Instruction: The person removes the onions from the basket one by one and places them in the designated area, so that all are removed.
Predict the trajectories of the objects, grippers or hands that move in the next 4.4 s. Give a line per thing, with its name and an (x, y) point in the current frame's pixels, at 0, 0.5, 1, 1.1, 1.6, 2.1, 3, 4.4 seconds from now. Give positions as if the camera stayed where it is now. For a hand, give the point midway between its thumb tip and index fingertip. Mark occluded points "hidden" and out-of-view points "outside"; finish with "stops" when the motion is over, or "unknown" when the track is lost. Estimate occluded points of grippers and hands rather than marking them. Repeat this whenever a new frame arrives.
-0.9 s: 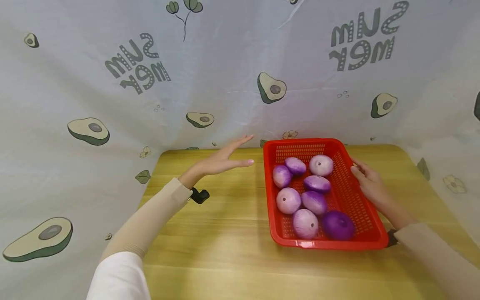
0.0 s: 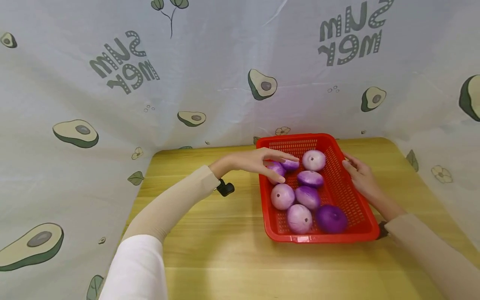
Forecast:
pale purple onion: (299, 218) (299, 218) (299, 218) (299, 218) (299, 218) (301, 220) (297, 219) (296, 162)
left hand: (300, 172) (315, 194) (321, 211) (321, 213) (319, 218) (316, 222) (310, 222) (306, 162)

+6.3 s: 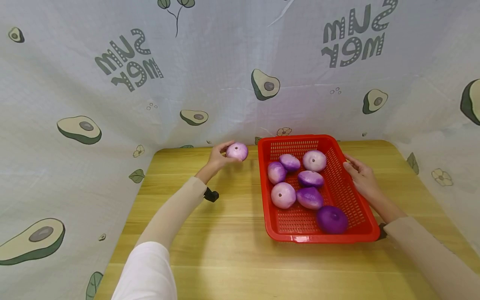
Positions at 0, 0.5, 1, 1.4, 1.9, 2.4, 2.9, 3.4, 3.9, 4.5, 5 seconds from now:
pale purple onion: (237, 152) (231, 161) (231, 161) (233, 160) (236, 159) stops
left hand: (246, 151) (241, 159) (240, 158) (242, 158) (244, 158) (244, 148) (258, 140) (289, 145) (318, 165) (327, 180) (333, 186)

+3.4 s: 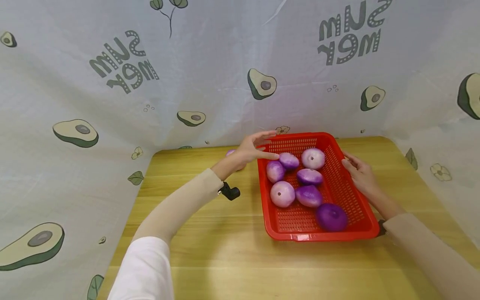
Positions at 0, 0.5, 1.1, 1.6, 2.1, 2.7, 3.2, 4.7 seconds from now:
purple and white onion: (309, 196) (309, 196) (309, 196) (309, 196) (309, 196) (310, 197) (312, 195) (255, 142)
left hand: (287, 144) (316, 163) (325, 178) (331, 184) (331, 193) (324, 199) (326, 197) (264, 140)

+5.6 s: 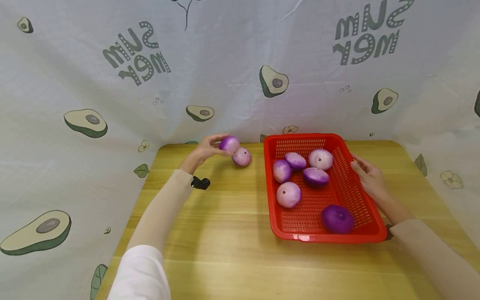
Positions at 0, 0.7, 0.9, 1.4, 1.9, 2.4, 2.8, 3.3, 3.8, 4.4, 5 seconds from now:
purple and white onion: (229, 145) (214, 155) (212, 156) (214, 156) (219, 162) stops
left hand: (238, 145) (222, 155) (222, 156) (226, 157) (229, 158) (230, 159) (229, 156) (241, 145) (276, 148) (309, 166) (315, 185)

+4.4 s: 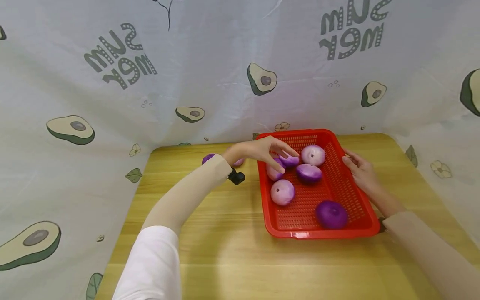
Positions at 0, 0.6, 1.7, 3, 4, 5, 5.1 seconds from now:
pale purple onion: (283, 193) (283, 193) (283, 193) (284, 194) (289, 170) (262, 144) (259, 143)
left hand: (300, 163) (307, 181) (302, 194) (300, 195) (303, 166) (270, 138) (266, 137)

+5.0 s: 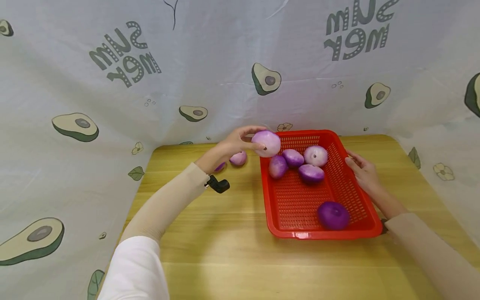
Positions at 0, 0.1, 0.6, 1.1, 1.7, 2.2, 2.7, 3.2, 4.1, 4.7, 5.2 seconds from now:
pale purple onion: (265, 143) (262, 143) (243, 139) (219, 138) (199, 147) (191, 153) (189, 158) stops
left hand: (274, 138) (270, 137) (250, 133) (225, 133) (204, 142) (195, 148) (193, 152) (195, 154) (192, 153) (191, 146) (207, 135)

